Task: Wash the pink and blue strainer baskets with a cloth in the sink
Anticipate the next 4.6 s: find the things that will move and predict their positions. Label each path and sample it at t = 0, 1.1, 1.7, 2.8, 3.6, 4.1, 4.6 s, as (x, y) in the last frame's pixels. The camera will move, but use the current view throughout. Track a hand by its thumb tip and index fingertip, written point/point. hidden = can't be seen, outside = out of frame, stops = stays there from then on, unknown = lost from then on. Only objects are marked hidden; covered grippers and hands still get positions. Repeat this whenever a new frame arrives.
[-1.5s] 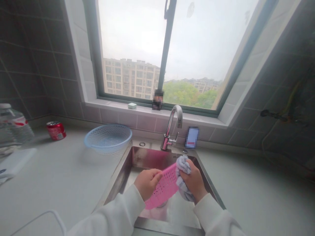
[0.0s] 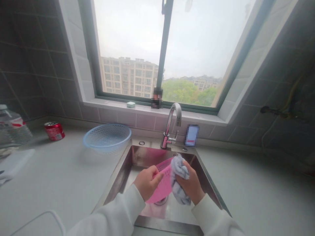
pink strainer basket: (161, 184) (161, 186) (161, 184) (159, 190) (160, 186) (163, 183) (159, 191)
white and grey cloth: (179, 178) (178, 177) (177, 177) (170, 179) (173, 178) (183, 174) (174, 181)
left hand: (161, 172)/(156, 179) (158, 172)/(155, 180) (160, 173)/(156, 179) (158, 173)/(159, 179) (159, 173)/(158, 180) (161, 173)/(163, 177) (155, 172)/(156, 178)
right hand: (175, 175)/(175, 170) (176, 175)/(174, 171) (174, 175)/(175, 170) (170, 181)/(169, 174) (171, 179)/(172, 175) (181, 168)/(181, 164) (173, 179)/(172, 174)

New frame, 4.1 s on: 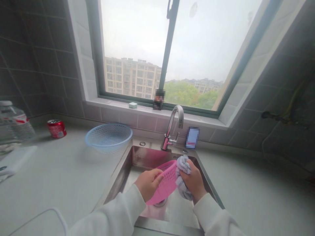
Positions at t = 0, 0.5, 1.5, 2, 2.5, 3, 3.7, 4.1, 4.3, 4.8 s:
pink strainer basket: (163, 185) (159, 192) (161, 188) (161, 187) (158, 195) (159, 188) (159, 186) (164, 185) (163, 187) (162, 189)
white and grey cloth: (183, 176) (174, 183) (176, 179) (183, 177) (167, 183) (172, 181) (173, 180) (182, 177) (181, 178) (179, 179)
left hand: (162, 174)/(163, 178) (156, 174)/(157, 179) (160, 173)/(157, 180) (157, 172)/(158, 179) (157, 174)/(157, 181) stops
right hand: (182, 170)/(182, 167) (173, 181)/(172, 176) (173, 177)/(172, 172) (182, 170)/(183, 168) (169, 184)/(169, 180) (171, 181)/(170, 174) (170, 181)/(171, 177) (180, 171)/(180, 168) (179, 172)/(180, 169) (177, 175)/(177, 171)

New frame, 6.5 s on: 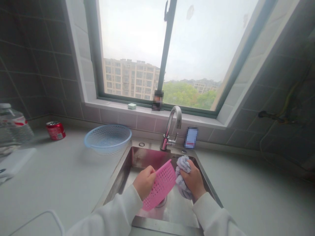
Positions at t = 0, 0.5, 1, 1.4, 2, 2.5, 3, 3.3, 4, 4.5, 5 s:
white and grey cloth: (183, 176) (170, 181) (177, 178) (184, 176) (178, 178) (177, 179) (177, 178) (180, 177) (181, 177) (179, 178) (177, 179)
left hand: (154, 172)/(154, 178) (160, 171)/(155, 182) (161, 172)/(156, 182) (163, 181)/(167, 180) (158, 172)/(155, 181) (157, 172)/(154, 181) (159, 173)/(156, 182) (160, 173)/(156, 182) (157, 177)/(159, 182) (158, 174)/(156, 182) (158, 173)/(156, 182)
right hand: (182, 169)/(182, 167) (170, 182)/(169, 177) (174, 176)/(174, 170) (181, 169)/(181, 166) (175, 174)/(174, 170) (173, 177)/(173, 170) (173, 177)/(174, 172) (177, 174)/(177, 167) (179, 172)/(179, 167) (175, 175)/(175, 169) (173, 177)/(175, 171)

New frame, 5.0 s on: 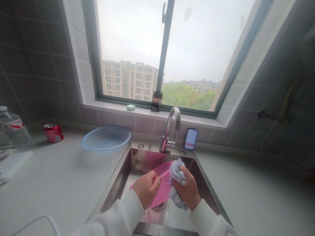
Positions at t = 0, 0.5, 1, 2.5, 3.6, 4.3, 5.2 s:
white and grey cloth: (177, 181) (185, 179) (185, 178) (181, 180) stops
left hand: (158, 175)/(155, 184) (160, 177)/(159, 182) (162, 182)/(160, 185) (159, 179)/(157, 186) (161, 178)/(157, 187) (158, 174)/(154, 183) (160, 175)/(154, 185)
right hand: (173, 179)/(174, 173) (183, 170)/(184, 168) (183, 171)/(184, 169) (180, 172)/(179, 171) (181, 172)/(180, 169) (176, 176)/(176, 171) (179, 172)/(179, 168)

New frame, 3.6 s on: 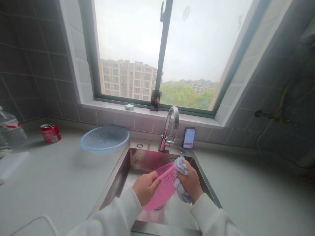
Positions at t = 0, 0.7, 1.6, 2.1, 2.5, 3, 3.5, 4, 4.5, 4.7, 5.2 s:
pink strainer basket: (162, 187) (161, 187) (162, 186) (156, 198) (159, 190) (157, 187) (161, 189) (159, 188) (160, 188) (155, 192) (156, 186)
white and grey cloth: (181, 178) (180, 178) (181, 178) (171, 182) (171, 182) (165, 186) (181, 177) (175, 180) (178, 179) (165, 186) (166, 184)
left hand: (160, 177)/(156, 186) (157, 173)/(153, 182) (158, 174)/(153, 184) (155, 178)/(155, 184) (158, 175)/(155, 184) (159, 175)/(154, 183) (160, 180)/(162, 183) (156, 172)/(153, 183) stops
right hand: (179, 170)/(179, 168) (175, 174)/(174, 170) (178, 171)/(177, 167) (170, 183)/(170, 179) (170, 183)/(170, 181) (166, 187)/(167, 185) (180, 170)/(179, 166) (173, 178)/(172, 174) (174, 176)/(173, 172) (167, 188)/(167, 185) (167, 188)/(167, 183)

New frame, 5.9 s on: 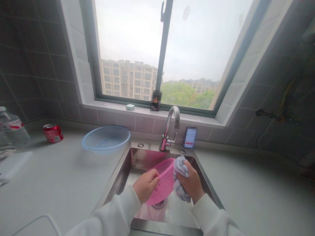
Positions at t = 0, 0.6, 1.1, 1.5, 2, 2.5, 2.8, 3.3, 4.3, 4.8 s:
pink strainer basket: (162, 183) (156, 186) (158, 187) (163, 188) (162, 183) (163, 185) (162, 183) (161, 181) (160, 186) (161, 186)
white and grey cloth: (181, 177) (166, 186) (170, 182) (182, 177) (181, 178) (180, 178) (179, 178) (182, 177) (176, 180) (179, 178)
left hand: (157, 178)/(158, 183) (159, 173)/(155, 184) (159, 174)/(154, 184) (160, 181)/(159, 182) (157, 186)/(158, 187) (159, 180)/(156, 184) (158, 179)/(155, 183) (158, 179)/(154, 185) (157, 175)/(156, 184) (158, 174)/(156, 184)
right hand: (177, 173)/(178, 170) (167, 188)/(169, 185) (170, 185)/(170, 181) (180, 171)/(180, 166) (178, 173)/(179, 166) (175, 177)/(175, 172) (175, 176)/(175, 172) (179, 171)/(179, 166) (174, 177)/(173, 172) (175, 175)/(174, 170)

